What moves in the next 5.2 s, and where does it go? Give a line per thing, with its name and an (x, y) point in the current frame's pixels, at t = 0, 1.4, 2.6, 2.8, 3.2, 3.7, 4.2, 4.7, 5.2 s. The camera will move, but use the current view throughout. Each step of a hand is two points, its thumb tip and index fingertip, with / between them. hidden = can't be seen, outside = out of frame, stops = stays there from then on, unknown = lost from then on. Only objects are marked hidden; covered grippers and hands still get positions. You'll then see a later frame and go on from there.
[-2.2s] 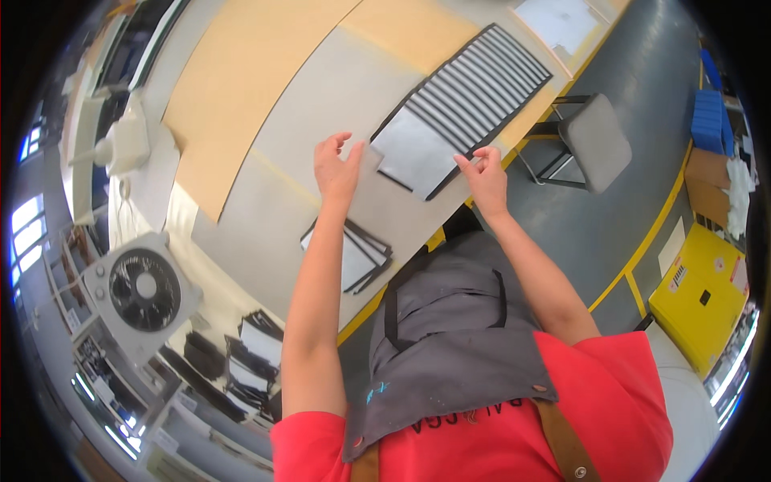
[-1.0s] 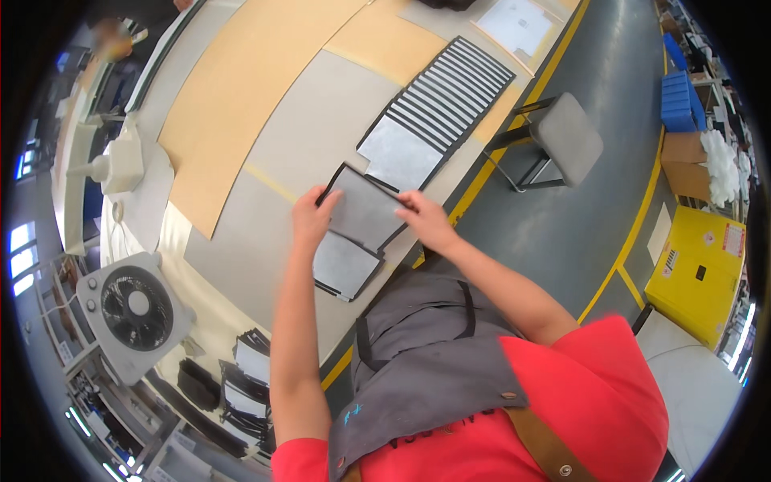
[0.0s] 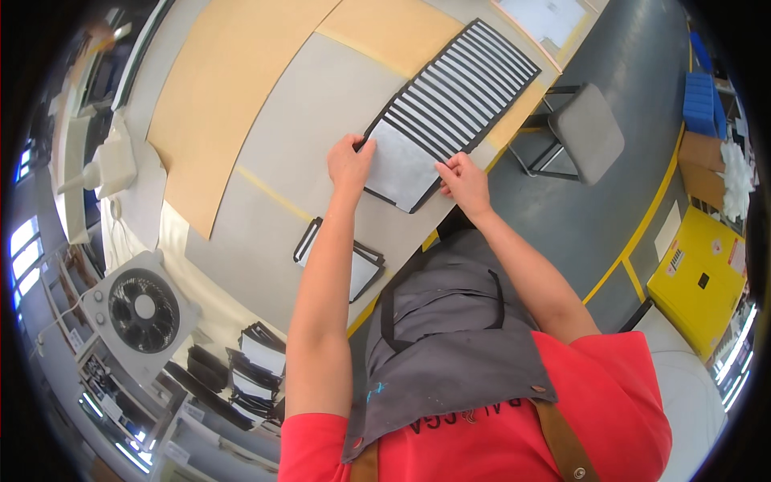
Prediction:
black-edged grey fabric panel: (358, 269) (346, 252) (392, 172) (391, 168) (391, 168) (391, 168) hidden hidden hidden
black-edged grey fabric panel: hidden hidden (345, 268) (345, 268) (332, 263) (326, 287) (390, 185) (393, 180) (385, 179)
left hand: (372, 142)/(361, 143) (328, 230)/(321, 227) (354, 139)/(336, 140) (314, 203)/(292, 195) (322, 250)/(305, 244) (309, 271)/(302, 262) (359, 153)/(354, 155) (364, 150)/(355, 153) (289, 222)/(282, 219)
right hand: (437, 165)/(446, 171) (375, 246)/(382, 236) (433, 175)/(447, 174) (388, 234)/(394, 219) (362, 249)/(364, 241) (353, 266)/(354, 259) (433, 180)/(434, 184) (431, 179)/(438, 185) (379, 245)/(384, 239)

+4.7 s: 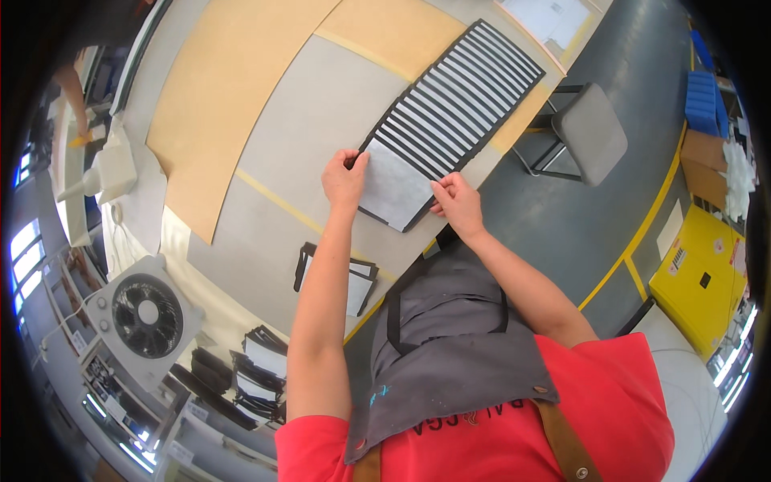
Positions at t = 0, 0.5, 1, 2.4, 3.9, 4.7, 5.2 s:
black-edged grey fabric panel: (353, 288) (353, 288) (328, 296) (382, 193) hidden hidden hidden
black-edged grey fabric panel: hidden hidden hidden (348, 283) (385, 194) stops
left hand: (365, 154)/(357, 157) (291, 227)/(283, 224) (302, 280)/(293, 273) (350, 159)/(335, 155) (356, 166)/(348, 169) (362, 160)/(352, 162) (304, 216)/(287, 208)
right hand: (433, 184)/(440, 190) (381, 251)/(386, 244) (354, 274)/(357, 266) (425, 185)/(440, 180) (426, 193)/(429, 197) (427, 190)/(432, 196) (380, 239)/(391, 229)

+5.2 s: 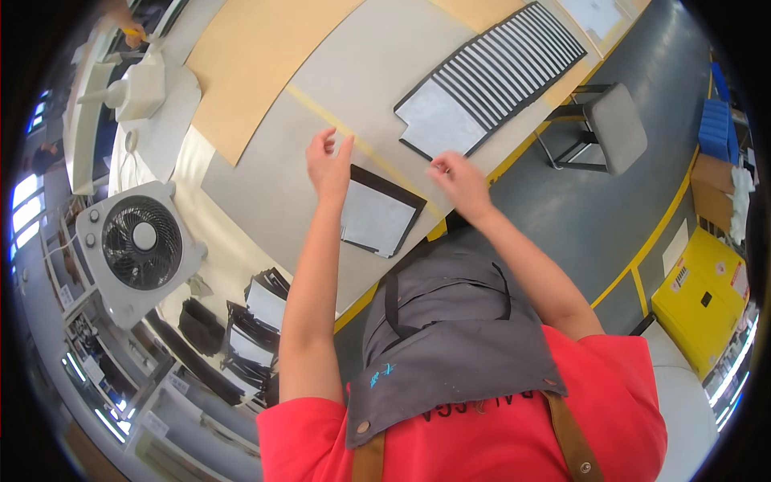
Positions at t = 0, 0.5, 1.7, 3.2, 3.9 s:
black-edged grey fabric panel: (373, 217) (371, 216) (370, 216) (435, 136) (434, 127)
black-edged grey fabric panel: hidden hidden hidden (388, 226) (374, 215)
left hand: (352, 139)/(333, 131) (348, 208)/(334, 201) (350, 206)/(329, 188) (409, 99)/(394, 97) (352, 200)/(340, 197)
right hand: (432, 171)/(443, 163) (403, 201)/(406, 191) (395, 203)/(394, 188) (472, 139)/(479, 145) (402, 207)/(404, 193)

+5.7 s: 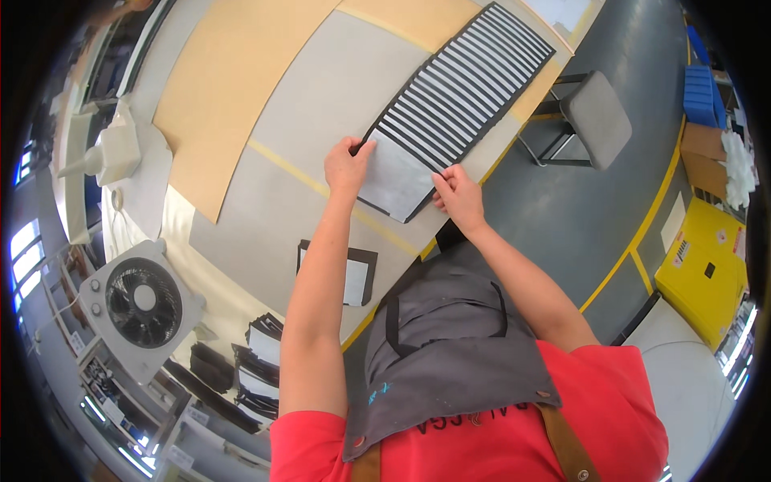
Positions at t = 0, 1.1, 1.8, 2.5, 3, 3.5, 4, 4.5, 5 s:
black-edged grey fabric panel: (351, 278) (332, 274) (387, 186) (392, 183) (387, 176) (387, 176) (387, 176) hidden hidden
black-edged grey fabric panel: hidden hidden (350, 275) (350, 275) (334, 274) (334, 274) (368, 223) (384, 187) (385, 187)
left hand: (373, 143)/(361, 148) (302, 282)/(295, 276) (360, 161)/(353, 165) (366, 154)/(356, 155) (284, 253)/(275, 249) (305, 288)/(297, 284) (334, 202)/(330, 201) (359, 155)/(349, 156) (354, 153)/(340, 152)
right hand: (434, 176)/(442, 182) (361, 258)/(360, 249) (436, 184)/(436, 188) (433, 182)/(438, 187) (369, 252)/(369, 246) (359, 254)/(356, 247) (411, 214)/(414, 216) (426, 185)/(431, 191) (427, 184)/(438, 183)

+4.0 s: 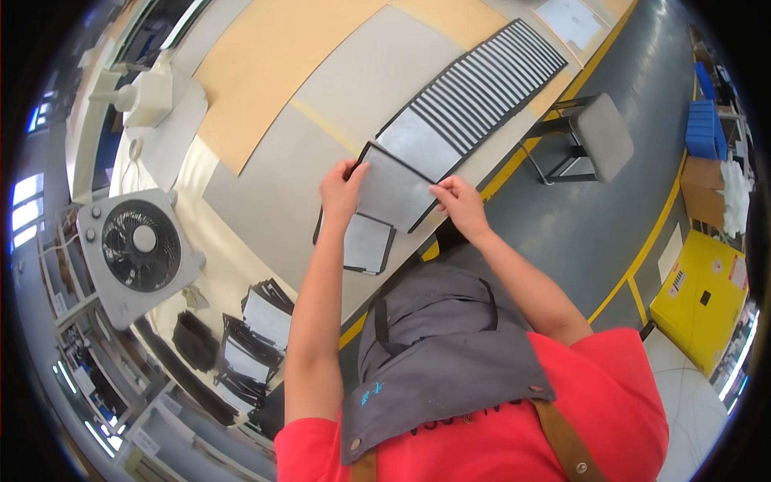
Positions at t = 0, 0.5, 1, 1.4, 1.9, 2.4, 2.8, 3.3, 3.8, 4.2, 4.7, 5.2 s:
black-edged grey fabric panel: (394, 189) (412, 162) (413, 161) (414, 152) (414, 152) (414, 152) hidden hidden hidden hidden hidden hidden
black-edged grey fabric panel: (361, 242) (361, 242) (361, 242) (353, 237) (355, 236) (387, 197) (409, 165) (409, 167) (409, 160) (409, 160) (409, 160) hidden
black-edged grey fabric panel: hidden hidden hidden hidden hidden (363, 249) (363, 249) (363, 249) (356, 239) (360, 236) (356, 237) (404, 168)
left hand: (365, 164)/(359, 166) (391, 131)/(381, 132) (388, 127)/(374, 125) (311, 212)/(304, 210) (316, 242)/(309, 239) (359, 174)/(354, 177) (392, 132)/(381, 136) (391, 135)/(380, 136) (327, 219)/(308, 210) (342, 240)/(327, 235) (330, 223)/(329, 221) (384, 145)/(372, 150)
right hand: (435, 187)/(436, 192) (450, 164)/(454, 172) (452, 163)/(461, 164) (385, 226)/(386, 214) (385, 223)/(387, 212) (427, 193)/(429, 194) (446, 169)/(449, 176) (445, 170)/(450, 177) (384, 226)/(386, 218) (385, 228)/(388, 219) (393, 226)/(396, 220) (444, 171)/(446, 177)

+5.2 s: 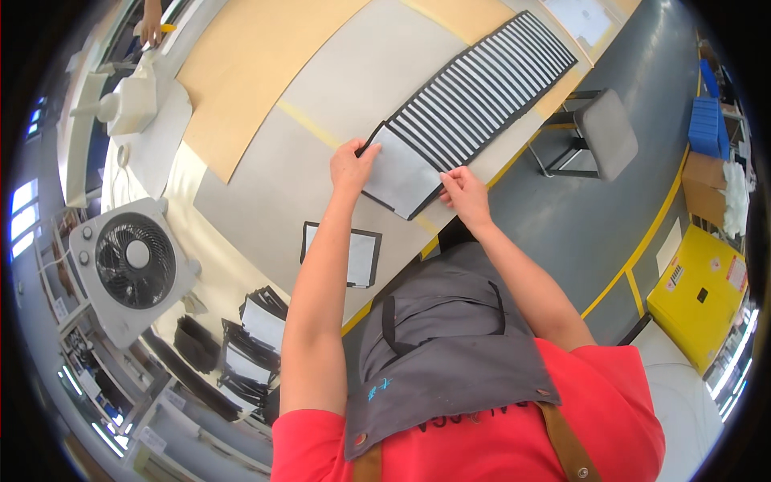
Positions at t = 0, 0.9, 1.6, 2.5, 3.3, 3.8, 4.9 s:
black-edged grey fabric panel: (355, 255) (355, 255) (342, 248) (350, 246) (395, 180) (400, 176) (397, 173)
left hand: (378, 147)/(367, 151) (357, 176)/(340, 169) (312, 263)/(305, 259) (326, 237)/(323, 235) (369, 151)/(360, 155) (374, 150)/(358, 143) (310, 273)/(303, 268)
right hand: (442, 174)/(445, 180) (446, 176)/(451, 166) (372, 231)/(369, 220) (386, 229)/(382, 224) (434, 181)/(440, 188) (440, 178)/(446, 184) (364, 230)/(361, 221)

